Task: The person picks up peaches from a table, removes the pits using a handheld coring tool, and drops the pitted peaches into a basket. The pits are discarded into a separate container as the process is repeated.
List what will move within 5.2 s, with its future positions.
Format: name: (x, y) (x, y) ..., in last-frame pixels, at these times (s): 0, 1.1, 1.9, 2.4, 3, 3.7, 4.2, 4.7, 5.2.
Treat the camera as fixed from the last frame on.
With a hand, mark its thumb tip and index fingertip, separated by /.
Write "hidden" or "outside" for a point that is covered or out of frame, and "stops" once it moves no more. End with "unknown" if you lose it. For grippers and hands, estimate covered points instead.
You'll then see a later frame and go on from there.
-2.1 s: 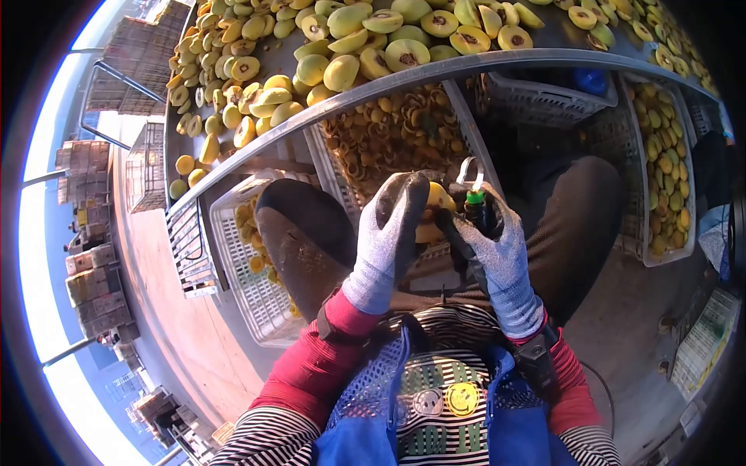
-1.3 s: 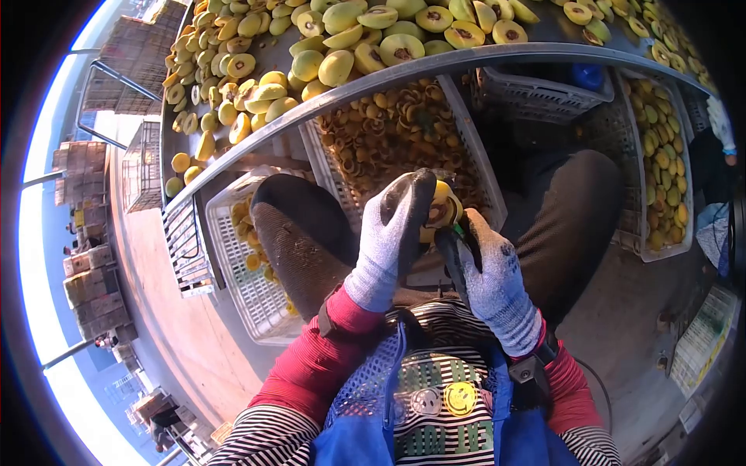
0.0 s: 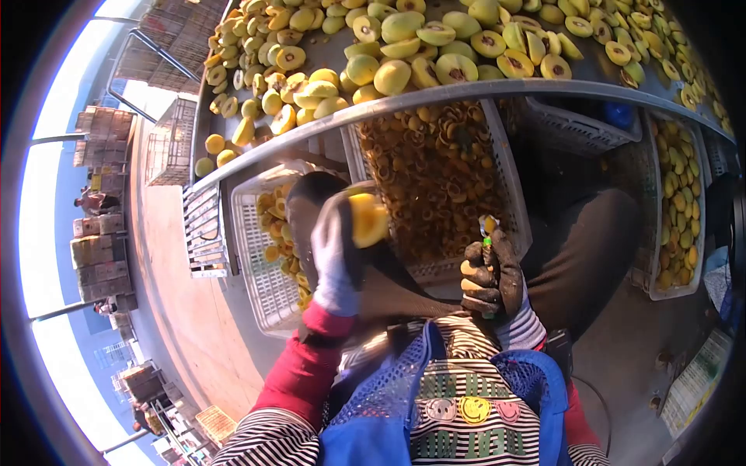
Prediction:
green-handled coring tool: (487, 239) (450, 197) (470, 253) (470, 223) (468, 199) (491, 182) (463, 221) (462, 240) (470, 256)
yellow peach half: hidden (446, 178) (471, 224) hidden hidden hidden hidden hidden hidden
yellow peach half: hidden (300, 83) (300, 83) (300, 83) (302, 75) (464, 171) (450, 199) (456, 216) (472, 225)
left hand: (327, 204)/(345, 195) (440, 185)/(433, 172) (456, 200)/(470, 212) (268, 182)/(262, 171) (322, 79)/(311, 78) (463, 215)/(461, 140) (429, 182)/(445, 189) (443, 205)/(452, 208) (468, 207)/(473, 212)
right hand: (500, 234)/(476, 252) (439, 216)/(451, 202) (479, 239)/(467, 280) (476, 227)/(446, 235) (468, 205)/(450, 217) (473, 196)/(468, 192) (456, 236)/(463, 226) (459, 256)/(457, 243) (481, 243)/(475, 280)

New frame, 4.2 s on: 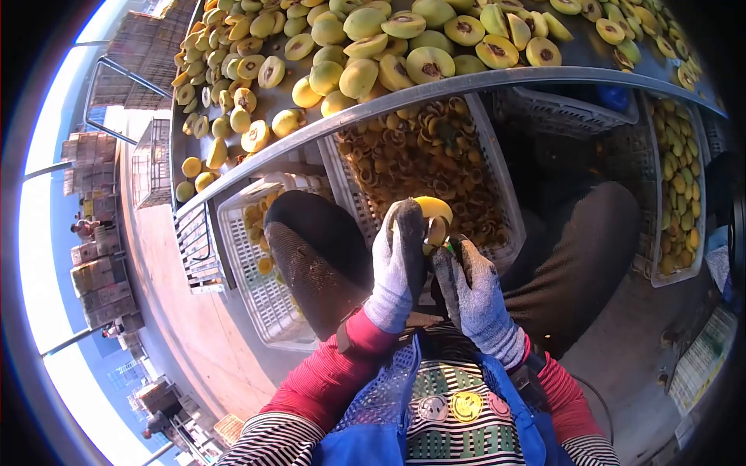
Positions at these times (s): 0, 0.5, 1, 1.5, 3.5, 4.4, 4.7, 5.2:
green-handled coring tool: (445, 242) (447, 259) (453, 283) (462, 244) hidden (459, 258) (454, 240) (454, 223)
yellow peach half: (429, 221) (436, 240) (454, 250) (239, 230) hidden hidden hidden hidden
yellow peach half: (256, 136) (256, 136) (256, 136) (256, 136) (441, 226) (439, 242) (269, 238) hidden
yellow peach half: (288, 122) (288, 122) (288, 122) (288, 122) (288, 122) (288, 122) (288, 122) (302, 115)
left hand: (404, 205)/(424, 206) (422, 229)/(433, 225) (449, 230)/(457, 229) (238, 225)/(230, 221) (456, 225)/(458, 200) (411, 220)/(440, 218) (225, 236)/(253, 211) (312, 115)/(297, 111)
right hand: (438, 261)/(446, 246) (444, 277)/(443, 261) (466, 266)/(459, 310) (473, 237)/(460, 271) (465, 253)/(463, 298) (477, 252)/(469, 294) (464, 240)/(437, 251) (462, 229)/(437, 238)

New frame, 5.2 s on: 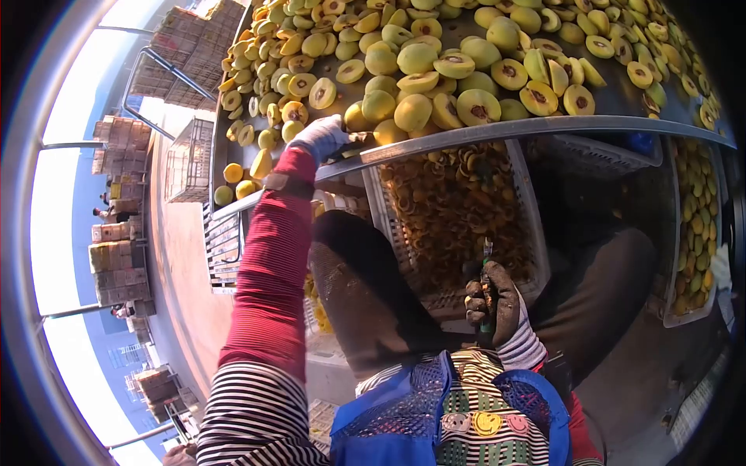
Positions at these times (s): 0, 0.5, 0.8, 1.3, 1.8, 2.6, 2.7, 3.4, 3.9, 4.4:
green-handled coring tool: (487, 259) (465, 236) (468, 273) (482, 311) (479, 287) (482, 245) (468, 249) (512, 255) (495, 282) (487, 282)
yellow peach half: (353, 141) (438, 228) (458, 254) (487, 277) (301, 256) hidden hidden hidden hidden hidden
yellow peach half: (359, 115) (359, 115) (359, 115) (359, 115) (359, 115) (422, 203) (446, 228) (465, 259) (488, 258) (486, 270)
left hand: (362, 142)/(347, 136) (419, 228)/(441, 193) (434, 226)/(460, 229) (482, 267)/(493, 255) (304, 248)/(300, 230) (398, 182)/(413, 168) (422, 209)/(449, 196) (464, 235)/(473, 242) (470, 251)/(481, 243) (489, 249)/(496, 249)
right hand: (493, 265)/(470, 271) (470, 250)/(454, 265) (464, 289)/(470, 275) (488, 305)/(470, 335) (493, 283)/(482, 314) (475, 255)/(464, 270) (463, 267)/(459, 268) (485, 283)/(497, 258) (482, 310)/(493, 283) (480, 313)/(486, 289)

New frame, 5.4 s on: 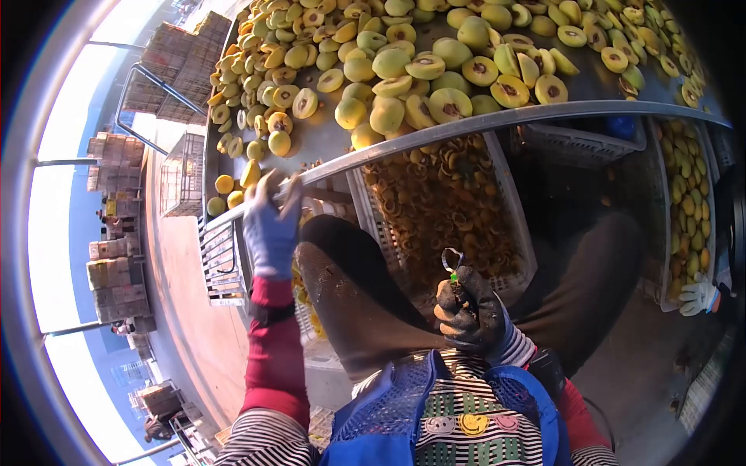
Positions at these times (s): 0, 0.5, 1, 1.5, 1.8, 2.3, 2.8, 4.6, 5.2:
green-handled coring tool: (453, 274) (472, 242) (461, 265) (476, 274) (517, 242) (483, 279) hidden (487, 288) (456, 269)
yellow-green peach half: (387, 114) (369, 142) (451, 246) (469, 253) (459, 258) (471, 254) (487, 259) (426, 268) hidden
left hand: (298, 184)/(279, 174) (367, 121)/(374, 114) (441, 227)/(456, 217) (461, 242)/(469, 230) (464, 242)/(470, 247) (457, 240)/(467, 241) (483, 263)/(486, 244) (421, 264)/(436, 256) (511, 104)/(505, 61)
right hand: (468, 269)/(454, 305) (471, 255)/(455, 268) (451, 293)/(459, 268) (468, 300)/(474, 275) (493, 266)/(503, 242) (475, 297)/(487, 273) (476, 312)/(480, 286) (499, 284)/(486, 324) (468, 268)/(450, 295)

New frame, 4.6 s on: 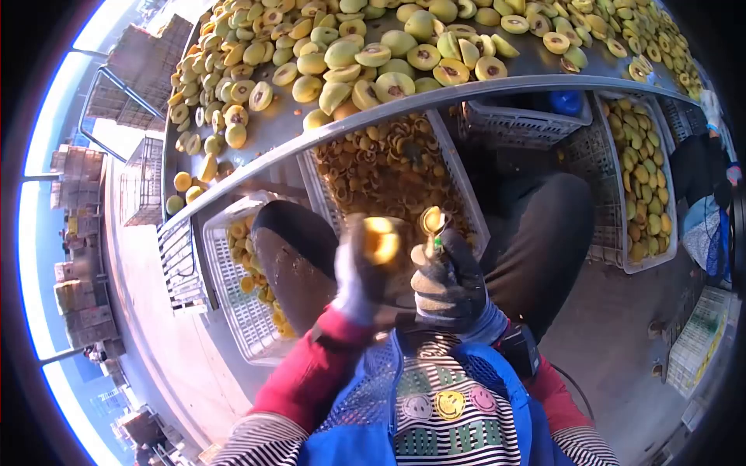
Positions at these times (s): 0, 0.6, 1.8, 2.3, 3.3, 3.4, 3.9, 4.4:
green-handled coring tool: (437, 240) (407, 234) (462, 190) (458, 188) (432, 231) (434, 239) (409, 235) hidden
yellow peach half: hidden hidden (432, 199) (427, 203) (402, 223) (406, 224) (397, 213) (415, 228)
left hand: (372, 229)/(387, 225) (450, 79)/(444, 43) (430, 223)/(435, 156) (396, 185)/(424, 178) (411, 229)/(400, 208) (412, 228)/(404, 210) (368, 193)/(396, 189) (391, 209)/(407, 202)
right hand: (449, 236)/(441, 274) (419, 232)/(404, 260) (451, 206)/(441, 196) (452, 196)/(435, 210) (421, 238)/(431, 219) (417, 241)/(427, 225) (406, 249)/(417, 237) (411, 280)/(417, 250)

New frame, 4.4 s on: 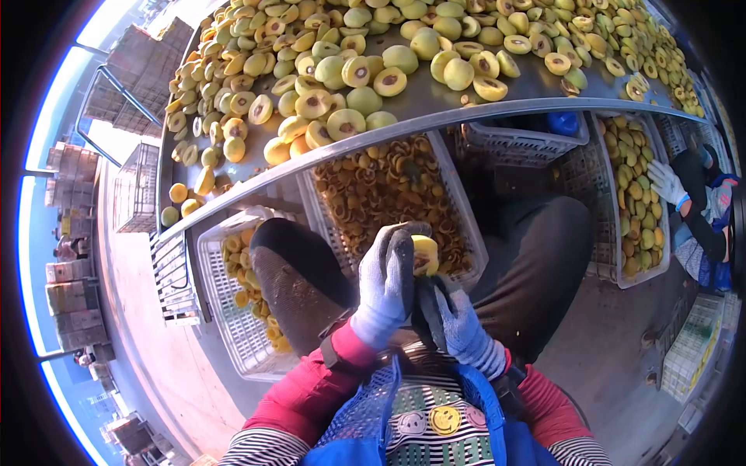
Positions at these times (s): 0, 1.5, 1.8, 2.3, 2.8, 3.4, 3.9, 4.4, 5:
green-handled coring tool: hidden (430, 278) (409, 274) (432, 244) (439, 200) (458, 220) (431, 258) hidden hidden
yellow peach half: (422, 255) (327, 261) hidden hidden hidden hidden hidden hidden hidden
large yellow-green peach half: (346, 125) (346, 125) (346, 125) (338, 125) (401, 202) (389, 223) (420, 236) (418, 237) (424, 241)
left hand: (400, 237)/(414, 229) (298, 245)/(320, 233) (267, 179)/(254, 171) (344, 117)/(329, 117) (388, 198)/(397, 183) (366, 203)/(389, 199) (398, 221)/(410, 209) (422, 231)/(421, 211) (426, 225)/(436, 216)
right hand: (416, 305)/(424, 277) (441, 270)/(438, 307) (419, 266)/(413, 303) (438, 240)/(418, 268) (426, 223)/(440, 201) (444, 237)/(446, 236) (429, 275)/(435, 259) (435, 271)/(419, 300) (436, 262)/(417, 285)

